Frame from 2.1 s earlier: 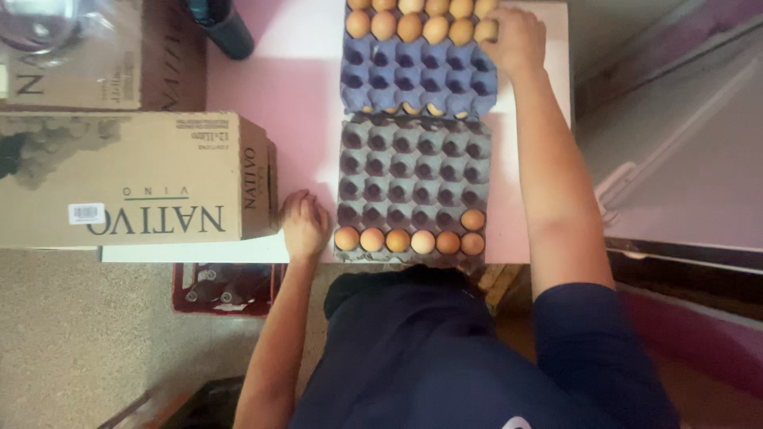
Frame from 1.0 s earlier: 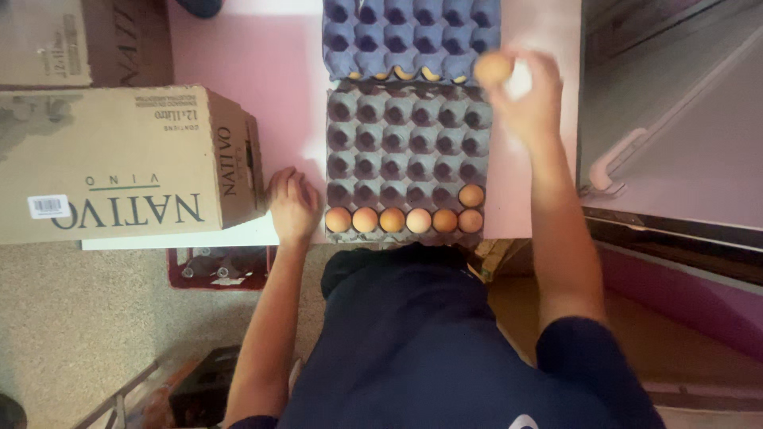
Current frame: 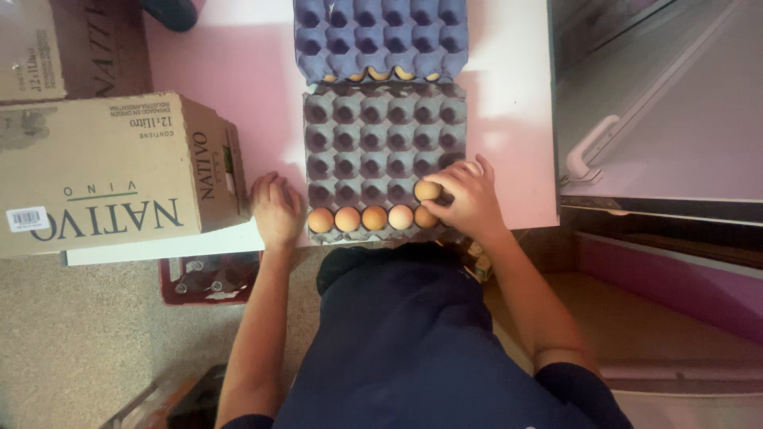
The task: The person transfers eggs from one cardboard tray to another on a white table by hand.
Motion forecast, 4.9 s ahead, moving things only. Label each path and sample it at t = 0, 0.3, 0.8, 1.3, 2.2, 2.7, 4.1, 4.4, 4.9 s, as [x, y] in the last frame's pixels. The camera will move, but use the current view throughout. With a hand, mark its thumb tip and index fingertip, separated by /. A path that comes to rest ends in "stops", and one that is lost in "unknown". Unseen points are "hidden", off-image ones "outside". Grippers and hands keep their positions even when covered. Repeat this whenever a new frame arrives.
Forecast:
brown egg: outside outside outside outside outside outside [400, 190] stops
right hand: [428, 204]/[428, 181] [425, 203]/[430, 180] [418, 202]/[431, 181] [415, 141]/[429, 119] outside outside [403, 204]/[402, 180] stops

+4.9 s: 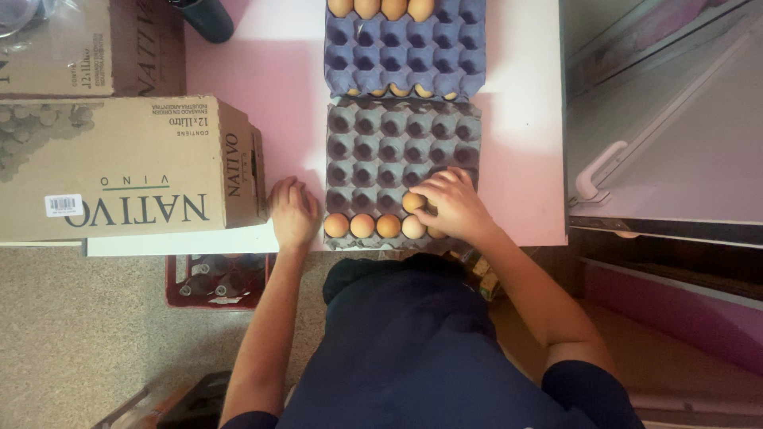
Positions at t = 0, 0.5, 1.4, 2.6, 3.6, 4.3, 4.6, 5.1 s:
brown egg: [420, 7] [420, 7] [421, 8] [398, 167] [387, 201] stops
right hand: [418, 215]/[413, 194] [416, 166]/[414, 149] [416, 21]/outside [403, 181]/[390, 150] [400, 212]/[383, 197] [394, 211]/[388, 199] [394, 213]/[386, 197] [403, 32]/[401, 8]

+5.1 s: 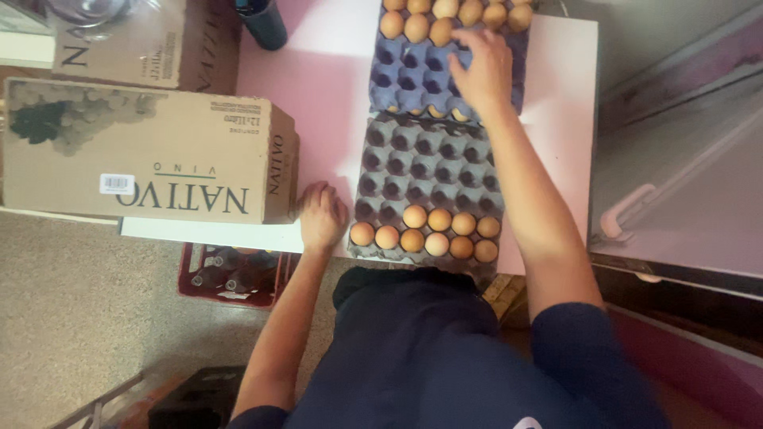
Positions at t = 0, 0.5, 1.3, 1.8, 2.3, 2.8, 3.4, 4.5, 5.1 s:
brown egg: [441, 31] [442, 31] [443, 88] [395, 206] [392, 213] stops
right hand: [450, 60]/[451, 38] [436, 47]/[445, 19] [441, 105]/[444, 69] [399, 219]/[388, 195] [399, 226]/[386, 206] [397, 226]/[386, 207] [398, 223]/[389, 206] [415, 45]/[415, 11] [420, 40]/[419, 12]

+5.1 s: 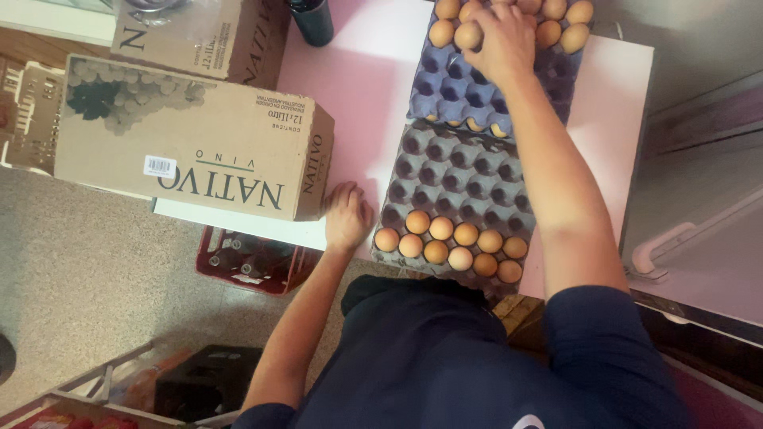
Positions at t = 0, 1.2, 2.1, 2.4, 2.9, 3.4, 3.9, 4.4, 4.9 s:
brown egg: [467, 36] [394, 214] stops
brown egg: [441, 32] [441, 32] [441, 32] [441, 32] [441, 32] [441, 32] [440, 33] [474, 42] [528, 201]
right hand: [469, 50]/[472, 22] [397, 231]/[389, 204] [399, 230]/[390, 205] [400, 230]/[390, 205] [409, 212]/[404, 183] [456, 52]/[462, 33] [433, 43]/[453, 29] [469, 60]/[486, 29] [523, 216]/[535, 186]

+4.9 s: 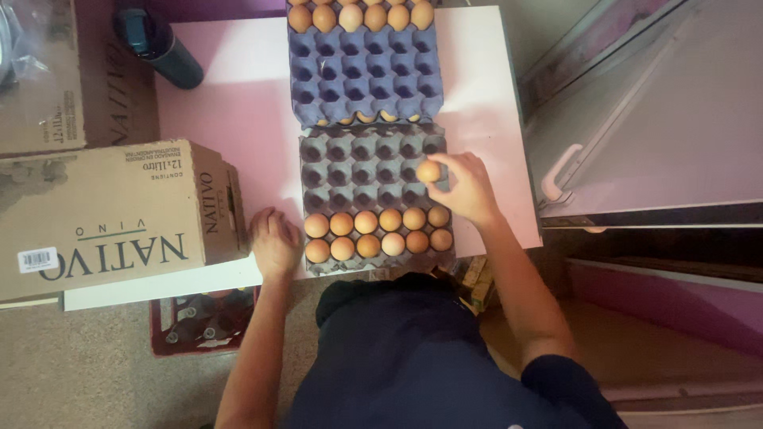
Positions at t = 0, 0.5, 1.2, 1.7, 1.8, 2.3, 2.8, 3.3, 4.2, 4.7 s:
brown egg: [428, 172] [437, 190] stops
brown egg: [422, 15] [422, 15] [422, 15] [422, 15] [422, 15] [422, 15] [422, 15] [419, 13] [422, 146] [418, 188]
right hand: [430, 187]/[428, 156] [439, 204]/[438, 179] [443, 205]/[435, 185] [444, 206]/[439, 184] [443, 206]/[440, 183] [436, 174]/[433, 159] [423, 37]/[424, 6] [420, 28]/outside [424, 159]/[422, 128] [421, 199]/[414, 175]

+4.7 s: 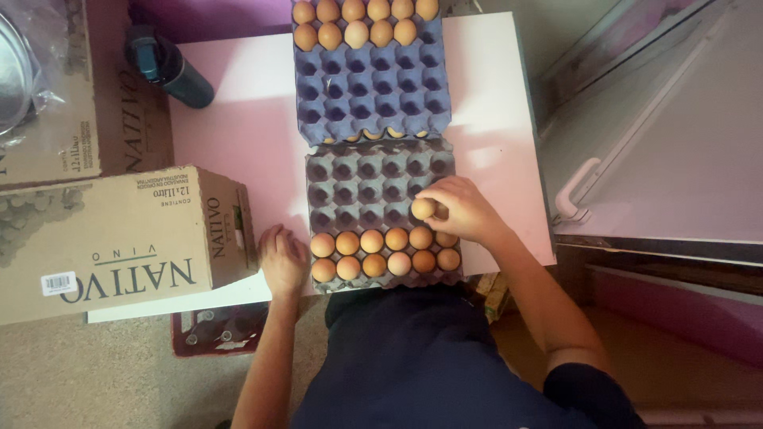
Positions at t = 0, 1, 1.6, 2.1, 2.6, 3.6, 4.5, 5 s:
brown egg: [404, 32] [404, 32] [404, 32] [404, 32] [404, 32] [412, 56] [396, 215] [400, 216]
left hand: [294, 242]/[289, 232] [295, 241]/[289, 231] [293, 240]/[288, 231] [334, 144]/[335, 139] [405, 39]/[398, 23] [413, 76]/[407, 46] [397, 233]/[395, 207] [395, 231]/[400, 206]
right hand: [426, 220]/[418, 197] [427, 226]/[419, 205] [471, 186]/[470, 179] [466, 202]/[463, 196] stops

